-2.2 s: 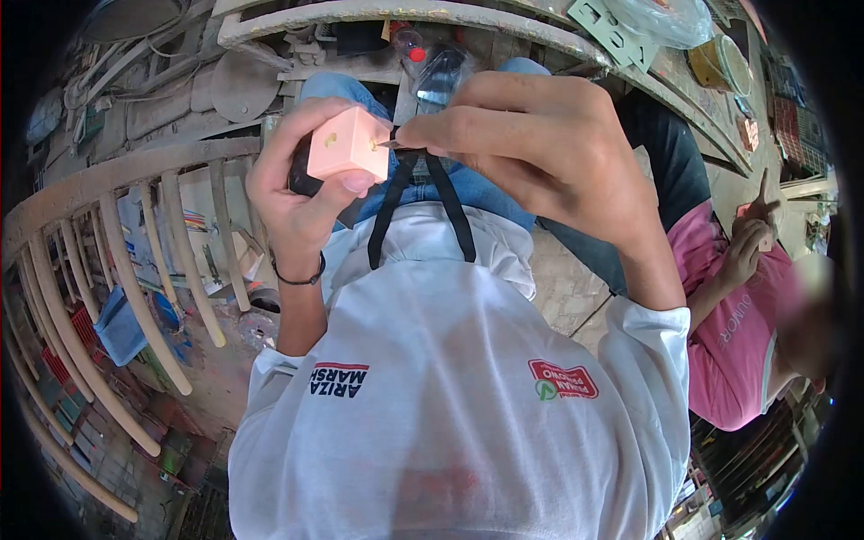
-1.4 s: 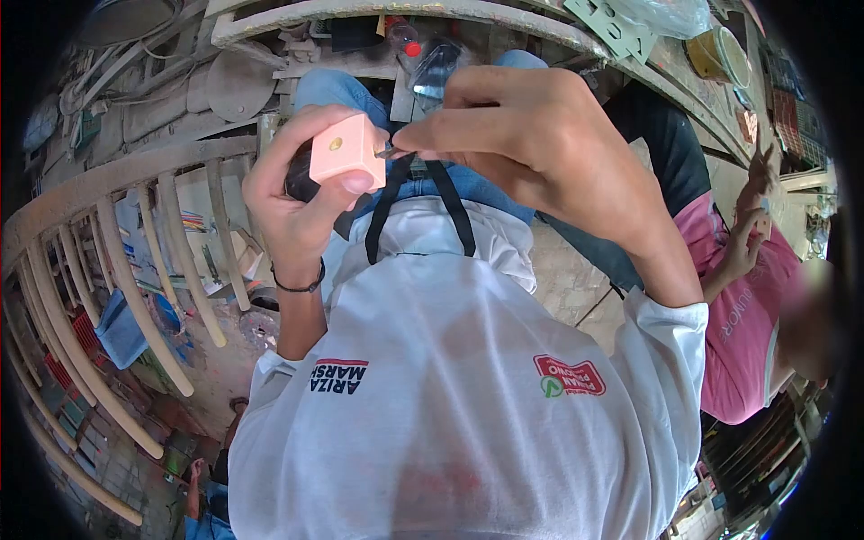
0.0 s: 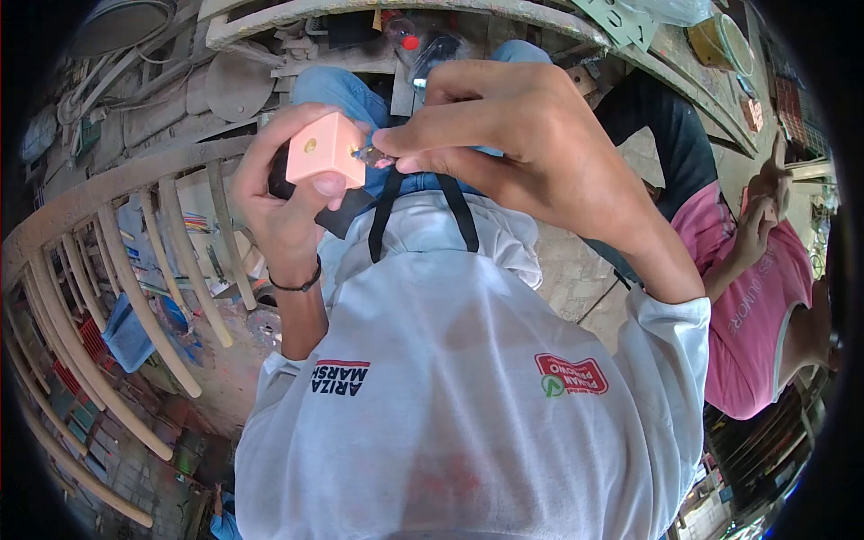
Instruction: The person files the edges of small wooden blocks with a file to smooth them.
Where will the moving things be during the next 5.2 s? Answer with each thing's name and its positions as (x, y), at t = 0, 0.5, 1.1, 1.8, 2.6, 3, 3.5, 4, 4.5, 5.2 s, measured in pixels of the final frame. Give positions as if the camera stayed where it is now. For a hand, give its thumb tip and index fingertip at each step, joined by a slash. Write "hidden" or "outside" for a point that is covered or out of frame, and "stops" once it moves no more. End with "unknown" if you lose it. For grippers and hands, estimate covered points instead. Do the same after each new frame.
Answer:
flat metal file blade with blue tip: (375, 157) (362, 166) (386, 161) (378, 157) (388, 153) (380, 146) (374, 141) (352, 144) (363, 128) (393, 95)
black sandpaper piece: (337, 209) (325, 226) (286, 176) (336, 216) (333, 220) (333, 217) (339, 218) (345, 214) (348, 207) (309, 170)
left hand: (338, 174)/(321, 110) (302, 157)/(337, 127) (352, 180)/(339, 113) (315, 150)/(332, 113) (298, 186)/(323, 108) (275, 195)/(312, 104) (307, 195)/(317, 106) (325, 183)/(315, 104) (325, 177)/(320, 96) (367, 151)/(342, 103)
right hand: (423, 163)/(398, 143) (418, 166)/(398, 155) (422, 172)/(405, 147) (435, 160)/(424, 155) (412, 165)/(397, 144) (412, 153)/(384, 135) (429, 150)/(381, 123) (443, 155)/(363, 127) (446, 129)/(381, 112) (371, 155)/(359, 68)

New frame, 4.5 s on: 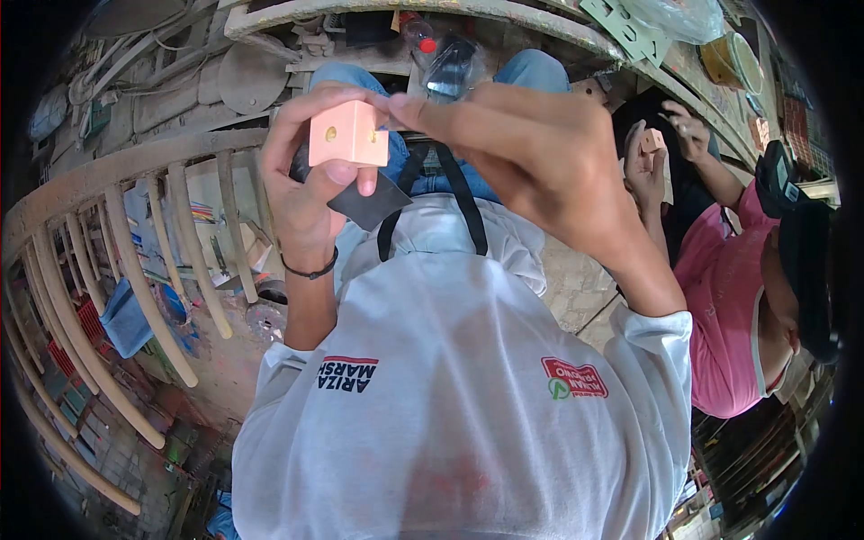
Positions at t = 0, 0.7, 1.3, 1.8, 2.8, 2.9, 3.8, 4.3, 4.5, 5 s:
small peach wooden block with holes: (348, 135) (354, 144) (375, 128) (365, 134) (354, 143) (356, 143) (383, 152) (370, 129) (371, 132) (377, 135)
flat metal file blade with blue tip: (391, 124) (420, 95) (426, 85) (406, 116) (369, 130) (376, 126) (425, 133) (444, 88) (464, 78) (435, 95)
black sandpaper piece: (370, 200) (329, 163) hidden hidden (318, 179) (320, 179) (330, 170) (335, 165) stops
left hand: (351, 169)/(349, 90) (388, 149)/(368, 99) (371, 146)/(389, 118) (365, 158)/(384, 102) (373, 168)/(369, 108) (379, 167)/(372, 107) (402, 166)/(397, 104) (396, 144)/(370, 84) (402, 152)/(366, 85) (397, 154)/(368, 92)
right hand: (470, 132)/(411, 110) (394, 152)/(388, 66) (394, 121)/(403, 75) (434, 112)/(419, 94) (455, 144)/(394, 114) (457, 139)/(389, 112) (449, 126)/(427, 110) (453, 104)/(433, 86) (452, 102)/(422, 55) (399, 115)/(390, 63)

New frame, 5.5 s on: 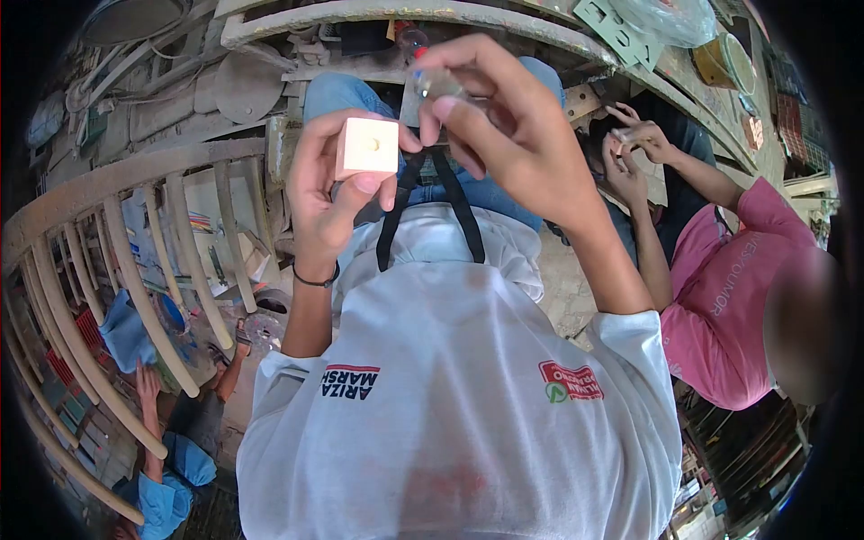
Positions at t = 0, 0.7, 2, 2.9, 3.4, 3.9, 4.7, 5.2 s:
small peach wooden block with holes: (367, 148) (361, 160) (369, 172) (362, 177) (365, 168) (369, 164) (376, 162) (380, 164)
flat metal file blade with blue tip: (437, 85) (389, 161) (414, 165) (418, 170) (409, 158) (408, 151) (427, 140) (434, 140)
black sandpaper piece: hidden hidden hidden (362, 220) (335, 198) (333, 195) (340, 193) (344, 193)
left hand: (375, 167)/(370, 111) (366, 180)/(374, 133) (360, 184)/(393, 153) (366, 192)/(386, 156) (381, 193)/(380, 139) (387, 190)/(377, 133) (406, 187)/(364, 130) (412, 187)/(362, 139)
right hand: (444, 99)/(416, 58) (445, 163)/(426, 149) (450, 177)/(431, 159) (452, 178)/(436, 163) (439, 167)/(430, 153) (439, 166)/(439, 152) (459, 163)/(452, 145) (468, 165)/(452, 148)

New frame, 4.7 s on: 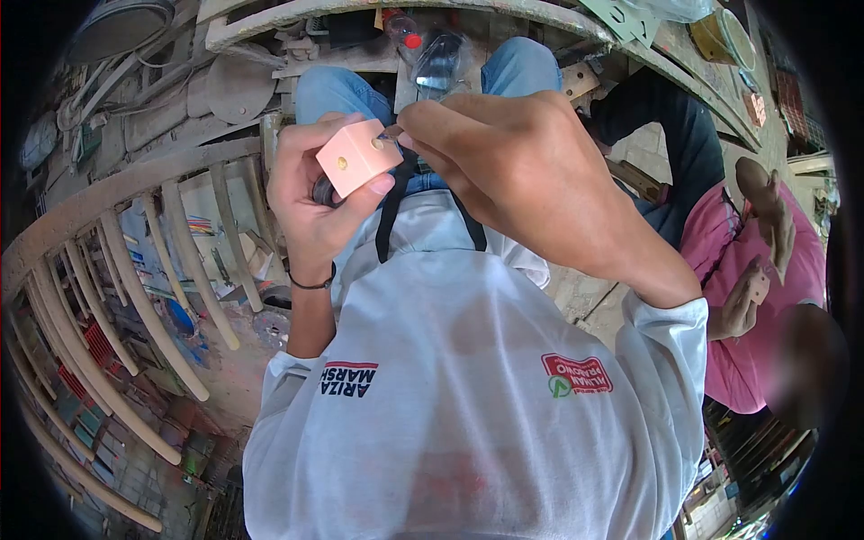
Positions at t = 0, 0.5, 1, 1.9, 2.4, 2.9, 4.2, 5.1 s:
small peach wooden block with holes: (359, 157) (362, 158) (359, 160) (361, 148) (355, 133) (352, 149) (316, 64) (308, 75)
flat metal file blade with blue tip: (390, 134) (398, 133) (391, 138) (431, 90) (438, 135) outside outside outside
small file with dark red wrapped handle: hidden hidden hidden hidden outside outside (394, 21) (323, 64)
black sandpaper piece: (324, 192) (327, 192) (325, 193) (327, 186) (349, 198) (361, 205) (306, 115) (333, 124)
left hand: (392, 180)/(343, 125) (398, 180)/(341, 135) (397, 179)/(341, 133) (392, 168)/(347, 113) (361, 122)/(363, 122) (355, 139)/(350, 137) (260, 52)/(335, 44) (275, 58)/(318, 52)
right hand: (446, 152)/(435, 134) (455, 153)/(436, 136) (444, 151)/(414, 121) (446, 110)/(435, 103) (445, 119)/(445, 117) outside (400, 29)/(380, 32) (350, 73)/(341, 51)

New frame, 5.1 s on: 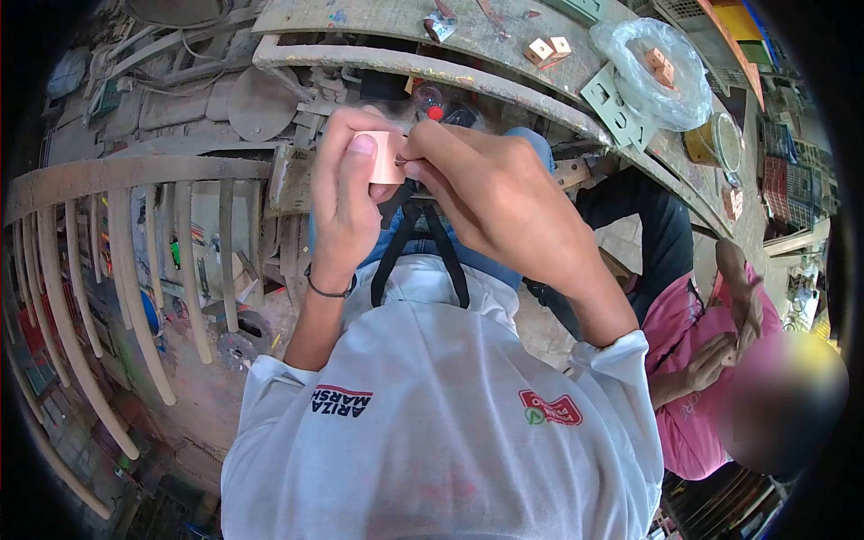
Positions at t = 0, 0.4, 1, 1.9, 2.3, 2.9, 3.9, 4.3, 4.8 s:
small peach wooden block with holes: (381, 157) (375, 149) (377, 176) (387, 163) (392, 164) (392, 161) (384, 163) (383, 191) (391, 200)
small file with dark red wrapped handle: (405, 161) (429, 140) (438, 161) (464, 171) (468, 185) (460, 178) (467, 174) (463, 206) (481, 206)
black sandpaper piece: (391, 205) (393, 216) (383, 222) (401, 230) (408, 227) (413, 227) (405, 222) (410, 243) (351, 227)
left hand: (361, 133)/(391, 136) (334, 127)/(377, 126) (347, 157)/(381, 139) (374, 172)/(390, 120) (396, 183)/(388, 125) (390, 166)/(381, 121) (388, 179)/(367, 124) (391, 240)/(368, 152) (406, 248)/(384, 181)
right hand: (421, 173)/(422, 155) (437, 142)/(412, 124) (419, 163)/(422, 143) (453, 181)/(446, 153) (440, 183)/(444, 167) (445, 180)/(449, 157) (430, 175)/(433, 172) (437, 211)/(437, 178) (449, 208)/(446, 192)

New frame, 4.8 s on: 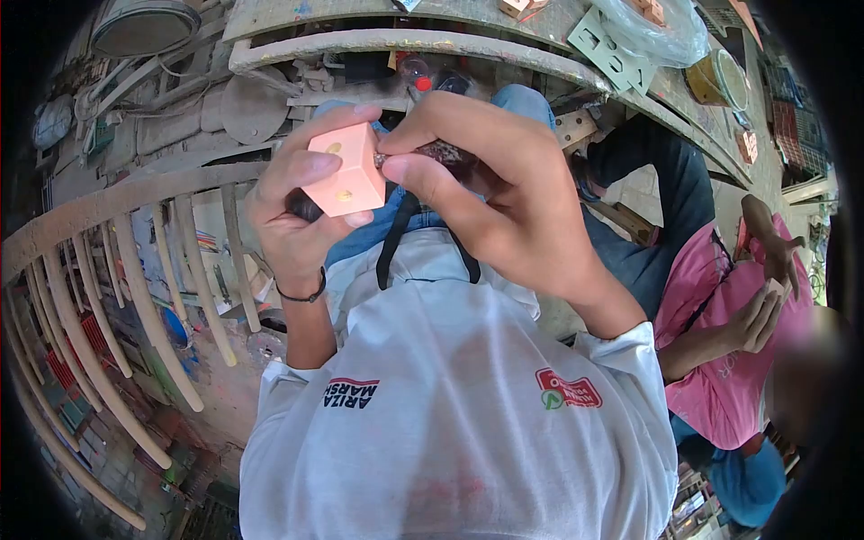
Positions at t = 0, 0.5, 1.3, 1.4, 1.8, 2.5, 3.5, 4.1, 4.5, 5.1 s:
small peach wooden block with holes: (343, 170) (339, 156) (357, 151) (358, 151) (368, 144) (360, 153) (346, 158) (353, 144) (360, 150) (352, 154)
small file with dark red wrapped handle: (439, 157) (417, 139) (374, 152) (374, 154) (389, 141) (416, 136) (398, 163) (437, 123) (460, 127) (438, 152)
black sandpaper piece: (305, 205) (362, 212) (375, 235) (377, 245) (386, 249) (373, 256) (313, 205) (375, 226) (387, 235) (386, 235)
left hand: (372, 219)/(327, 151) (324, 162)/(337, 122) (319, 128)/(376, 130) (319, 129)/(379, 142) (329, 120)/(388, 140) (329, 129)/(385, 146) (372, 190)/(328, 123) (342, 158)/(337, 98) (328, 171)/(354, 109) (323, 168)/(353, 115)
right hand: (405, 166)/(398, 149) (403, 170)/(373, 158) (402, 162)/(388, 140) (412, 166)/(387, 144) (420, 158)/(399, 134) (421, 169)/(383, 152) (396, 152)/(403, 167) (415, 146)/(404, 126) (417, 145)/(410, 133) (402, 170)/(403, 145)

